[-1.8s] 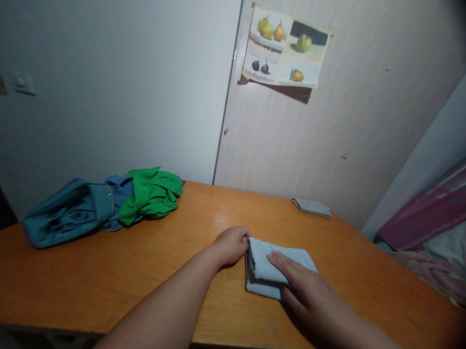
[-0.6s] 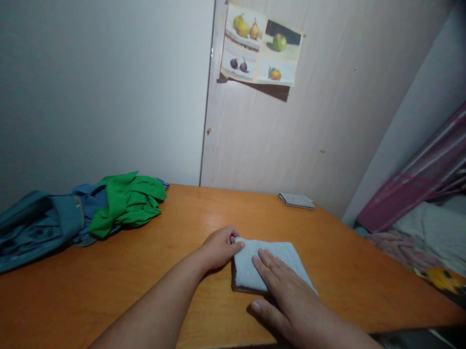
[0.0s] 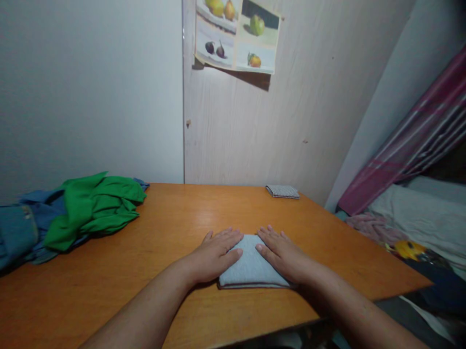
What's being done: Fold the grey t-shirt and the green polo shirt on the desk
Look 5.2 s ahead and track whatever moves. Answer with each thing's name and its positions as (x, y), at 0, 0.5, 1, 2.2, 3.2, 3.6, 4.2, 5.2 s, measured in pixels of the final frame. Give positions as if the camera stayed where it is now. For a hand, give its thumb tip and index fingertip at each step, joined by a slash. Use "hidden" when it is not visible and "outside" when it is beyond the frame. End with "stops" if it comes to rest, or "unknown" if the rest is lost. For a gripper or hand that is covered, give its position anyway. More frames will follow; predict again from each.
left hand: (242, 253)/(245, 238) (246, 269)/(242, 236) (247, 278)/(241, 236) (247, 275)/(242, 236) (219, 241)/(223, 238) (217, 239)/(222, 238) (214, 238)/(219, 238) (226, 245)/(232, 239)
right hand: (257, 249)/(256, 233) (256, 256)/(255, 230) (256, 275)/(253, 240) (267, 252)/(266, 234) (234, 280)/(234, 244) (232, 287)/(233, 245) (234, 301)/(230, 248) (242, 300)/(233, 248)

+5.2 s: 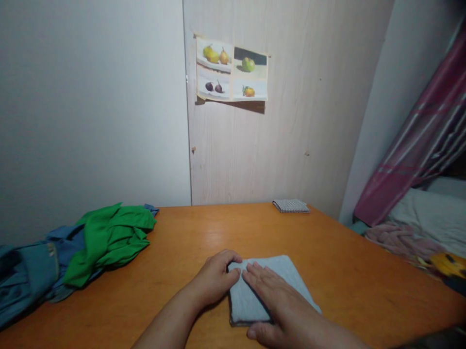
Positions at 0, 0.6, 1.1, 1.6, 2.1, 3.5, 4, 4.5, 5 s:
folded grey t-shirt: (268, 289) (266, 285) (272, 269) (259, 273) (250, 280) (253, 278) (251, 276) (252, 251) (262, 268)
left hand: (236, 272)/(243, 264) (243, 267)/(244, 267) (257, 281)/(255, 251) (249, 261)/(249, 247) (235, 245)/(243, 254) (232, 253)/(232, 249) (227, 250)/(230, 247) (235, 251)/(235, 240) (234, 289)/(245, 284)
right hand: (259, 339)/(245, 276) (271, 308)/(260, 296) (270, 262)/(269, 263) (259, 271)/(258, 253) (258, 270)/(259, 268) (287, 278)/(285, 277) (292, 274)/(284, 243) (284, 245)/(280, 243) (302, 279)/(291, 267)

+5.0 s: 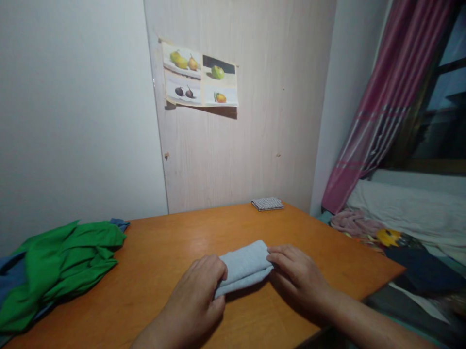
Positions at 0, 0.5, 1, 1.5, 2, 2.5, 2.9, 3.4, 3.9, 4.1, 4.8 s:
folded grey t-shirt: (238, 269) (246, 281) (245, 281) (246, 288) (240, 287) (241, 287) (242, 285) (243, 283) (247, 278) stops
left hand: (211, 294)/(222, 287) (226, 319)/(229, 304) (230, 316)/(231, 305) (235, 284)/(240, 261) (241, 301)/(241, 269) (240, 301)/(234, 267) (214, 251)/(211, 244) (255, 272)/(239, 257) (260, 281)/(236, 257) stops
right hand: (275, 271)/(265, 262) (289, 293)/(278, 284) (283, 297)/(277, 297) (251, 256)/(244, 251) (239, 279)/(238, 258) (238, 286)/(239, 259) unknown

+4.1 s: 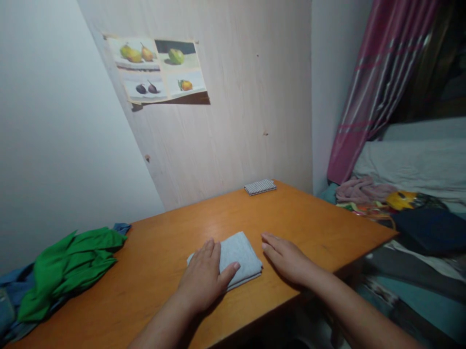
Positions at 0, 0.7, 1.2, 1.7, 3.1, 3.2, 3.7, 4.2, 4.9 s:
right hand: (262, 244)/(260, 235) (264, 254)/(258, 253) (268, 257)/(259, 259) (267, 260)/(259, 264) (265, 244)/(258, 241) (261, 244)/(255, 243) (251, 248)/(255, 248) (259, 257)/(266, 263) (261, 262)/(269, 270)

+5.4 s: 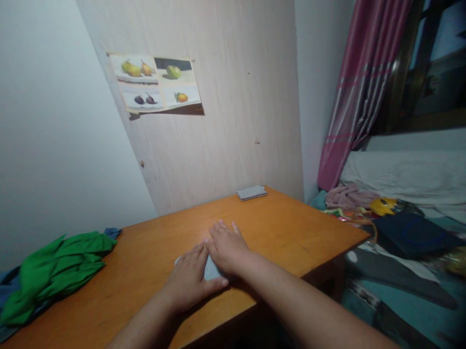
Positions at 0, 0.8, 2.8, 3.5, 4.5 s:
folded grey t-shirt: (212, 264) (212, 268) (210, 272) stops
left hand: (224, 283)/(213, 247) (215, 268)/(206, 250) (168, 248)/(172, 238) (170, 255)/(177, 248) (195, 281)/(197, 263)
right hand: (205, 239)/(209, 231) (213, 256)/(222, 241) (191, 273)/(204, 250) (169, 289)/(183, 260) (202, 258)/(214, 242)

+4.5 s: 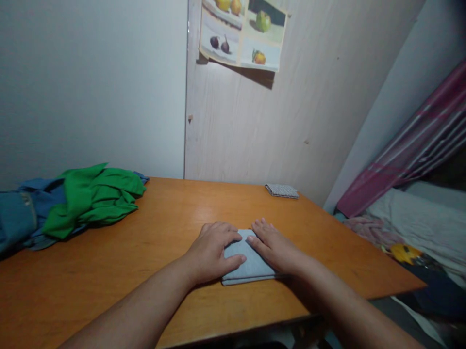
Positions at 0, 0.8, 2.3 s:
folded grey t-shirt: (251, 256) (251, 256) (257, 248)
left hand: (243, 259)/(245, 242) (241, 261)/(242, 243) (238, 268)/(237, 271)
right hand: (248, 239)/(250, 226) (256, 234)/(258, 224) (284, 286)/(278, 287)

